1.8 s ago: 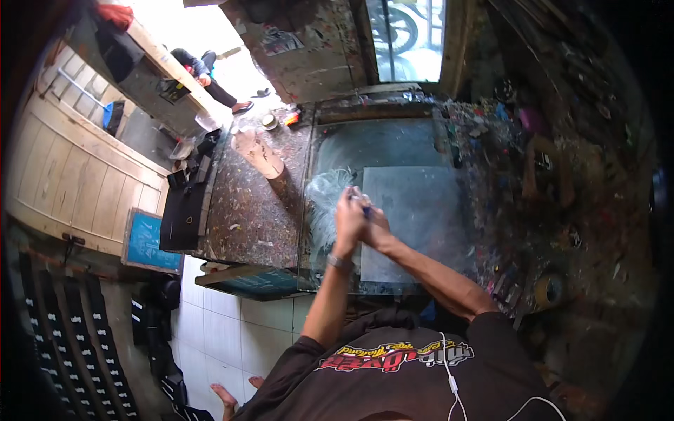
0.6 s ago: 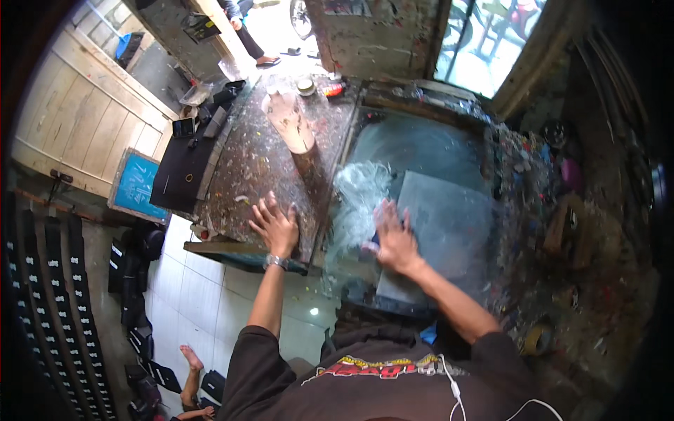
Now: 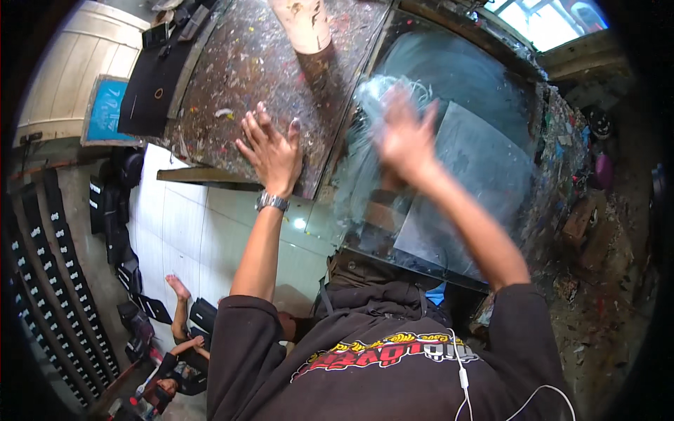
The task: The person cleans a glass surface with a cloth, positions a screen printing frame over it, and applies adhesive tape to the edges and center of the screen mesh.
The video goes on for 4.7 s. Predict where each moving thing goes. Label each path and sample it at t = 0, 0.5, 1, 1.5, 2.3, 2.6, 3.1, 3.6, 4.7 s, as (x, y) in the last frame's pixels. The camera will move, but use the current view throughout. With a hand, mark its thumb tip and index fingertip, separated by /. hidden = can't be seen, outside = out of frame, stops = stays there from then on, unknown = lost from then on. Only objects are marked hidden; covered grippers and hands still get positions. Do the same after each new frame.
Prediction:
dark blue cloth: (389, 179) (374, 198) (359, 217) (383, 147) hidden hidden hidden hidden hidden
translucent plastic sheet: (469, 189) (469, 189) (469, 189) (469, 189) (469, 189) (469, 189) (469, 189) (469, 189) (554, 208)
left hand: (298, 123)/(260, 103) (287, 117)/(258, 100) (287, 114)/(256, 96) (293, 116)/(263, 98) (296, 115)/(271, 97) (287, 120)/(267, 100) (258, 123)/(250, 106) (254, 116)/(246, 104) (554, 325)/(549, 315)
right hand: (372, 133)/(383, 97) (372, 79)/(381, 42) (336, 244)/(321, 221) (378, 157)/(388, 111) (344, 119)/(345, 85) (355, 160)/(354, 124) (357, 87)/(366, 56) (329, 244)/(323, 219) (366, 182)/(380, 146)

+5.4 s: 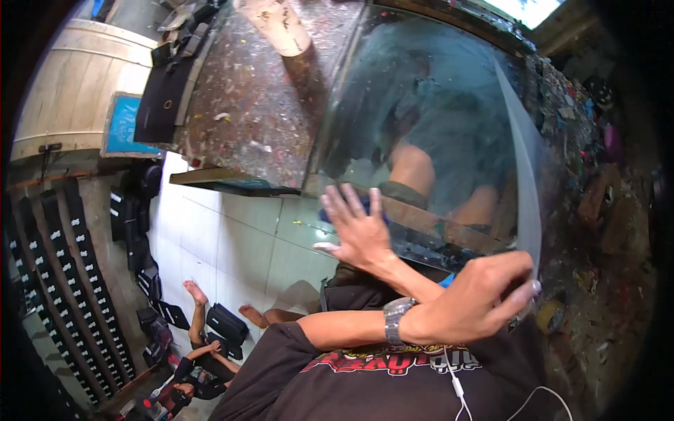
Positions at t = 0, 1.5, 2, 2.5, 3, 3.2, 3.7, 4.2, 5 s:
dark blue cloth: (353, 214) (551, 218) (499, 132) (547, 228) (514, 212) (519, 217) (549, 180) (391, 210) (484, 147)
translucent plastic sheet: (527, 174) (461, 171) (456, 175) (493, 179) (485, 185) (492, 188) (482, 175) (466, 173) (466, 173)
left hand: (534, 289)/(523, 282) (389, 212)/(386, 216) (389, 222)/(386, 228) (473, 274)/(485, 254) (469, 288)/(487, 258) (471, 289)/(488, 258) (460, 279)/(477, 242) (362, 198)/(349, 176) (468, 143)/(473, 121)
right hand: (321, 246)/(331, 193) (539, 218)/(537, 208) (436, 151)/(447, 119) (546, 235)/(554, 221) (503, 231)/(508, 210) (508, 235)/(509, 213) (554, 188)/(556, 174) (412, 212)/(408, 199) (508, 131)/(462, 93)

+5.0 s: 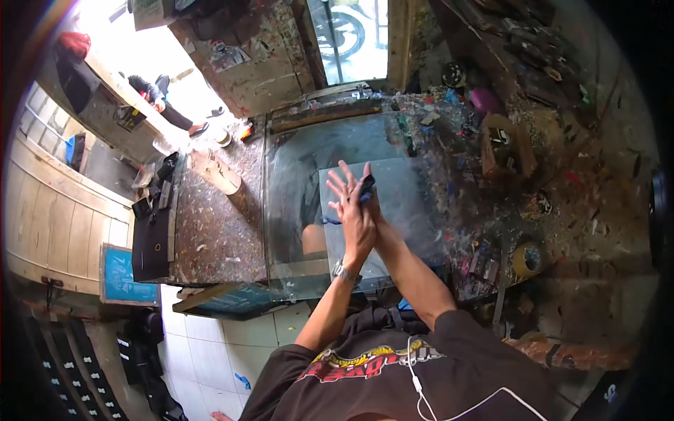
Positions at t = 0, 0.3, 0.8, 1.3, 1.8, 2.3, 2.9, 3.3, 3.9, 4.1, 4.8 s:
dark blue cloth: (364, 191) (322, 191) (352, 221) hidden hidden hidden hidden hidden hidden hidden hidden
plastic bottle: (215, 171) (215, 171) (215, 171) (209, 170) (364, 97) (452, 97) (442, 110) (442, 110) (442, 110) (442, 110) hidden
wooden printing screen with brand logos: (232, 302) (232, 302) (232, 302) (232, 302) (232, 302) (232, 302) (232, 302) (233, 304) (201, 389) (163, 413) (111, 410)
left hand: (352, 195)/(349, 180) (328, 183)/(330, 174) (345, 233)/(340, 210) (229, 167)/(199, 179) (378, 119)/(353, 96) (450, 132)/(435, 102) (215, 309)/(208, 316) (208, 298)/(207, 304) (200, 410)/(179, 411) outside unknown
right hand: (369, 170)/(335, 168) (340, 186)/(320, 184) (344, 196)/(342, 203) (441, 139)/(445, 133) (466, 180)/(466, 188) (487, 197)/(494, 192) (367, 204)/(367, 189) (394, 224)/(395, 211) (369, 283)/(367, 280) (386, 324)/(369, 321) (175, 287)/(177, 285)

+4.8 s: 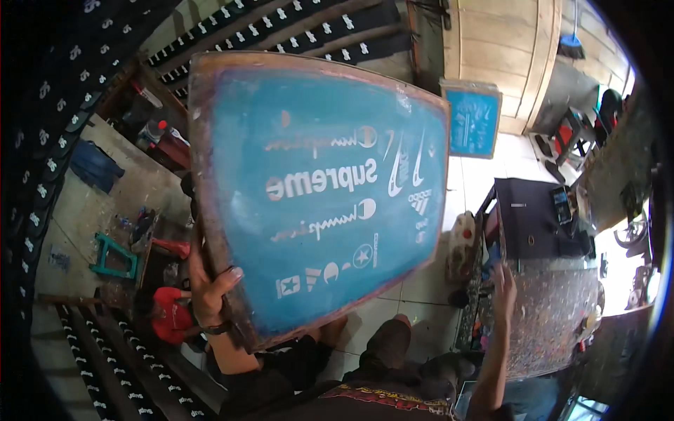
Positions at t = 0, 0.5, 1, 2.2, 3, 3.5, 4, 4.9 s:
wooden printing screen with brand logos: (321, 189) (320, 127) (411, 33) outside outside outside outside (474, 27)
left hand: (233, 275)/(208, 220) (192, 215)/(195, 207) (291, 59)/(302, 66) outside outside outside unknown
right hand: (496, 272)/(494, 265) (504, 160)/(486, 172) (602, 144)/(592, 146) unknown

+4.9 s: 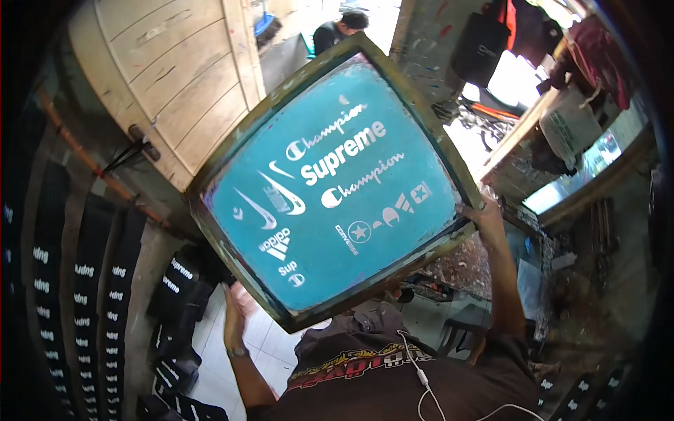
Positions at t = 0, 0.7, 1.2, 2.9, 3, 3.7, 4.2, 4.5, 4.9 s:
wooden printing screen with brand logos: (332, 184) (380, 74) (388, 56) (453, 37) (454, 33) (460, 28) (437, 145) (446, 297) (490, 327)
left hand: (223, 274)/(236, 267) (190, 211)/(197, 182) (201, 210)/(206, 183) (202, 209)/(203, 172) (203, 211)/(204, 174) (212, 219)/(213, 181) (206, 212)/(210, 191) (331, 254)/(334, 248) (441, 285)/(434, 282)
right hand: (464, 209)/(465, 200) (483, 233)/(490, 223) (481, 232)/(489, 221) (551, 238)/(546, 211) (552, 235)/(547, 209) (564, 226)/(557, 203) (498, 287)/(500, 280) (458, 374)/(456, 374) (495, 390)/(490, 393)

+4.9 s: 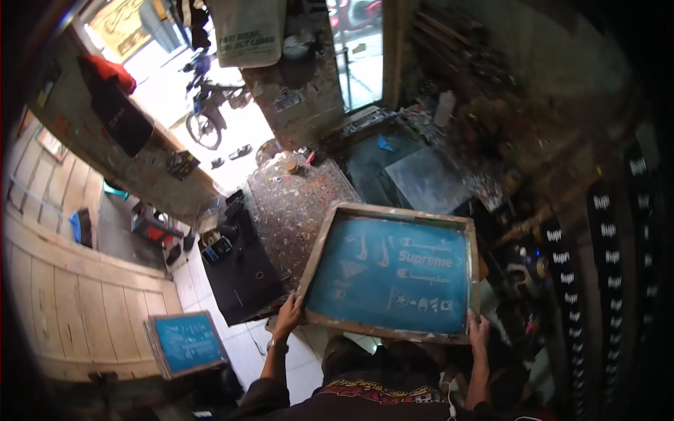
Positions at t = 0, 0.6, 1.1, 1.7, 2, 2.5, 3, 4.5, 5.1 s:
wooden printing screen with brand logos: (392, 274) (392, 180) (387, 178) (394, 173) (381, 182) stops
small red metal clamp: hidden hidden hidden hidden hidden (415, 145) (354, 128) (358, 132) (359, 132)
left hand: (299, 298)/(298, 297) (337, 226)/(335, 224) (349, 237)/(339, 234) (369, 239)/(353, 228) (372, 242)/(356, 236) (376, 240)/(359, 232) (378, 242)/(361, 233) (415, 232)/(390, 227) (397, 228)/(376, 214)
right hand: (470, 310)/(473, 311) (460, 184)/(463, 184) (471, 168)/(473, 167) (454, 120)/(451, 115) (449, 123)/(450, 119) (416, 136)/(410, 140) (356, 133)/(358, 128) (353, 123)/(352, 123) (355, 122)/(356, 121)

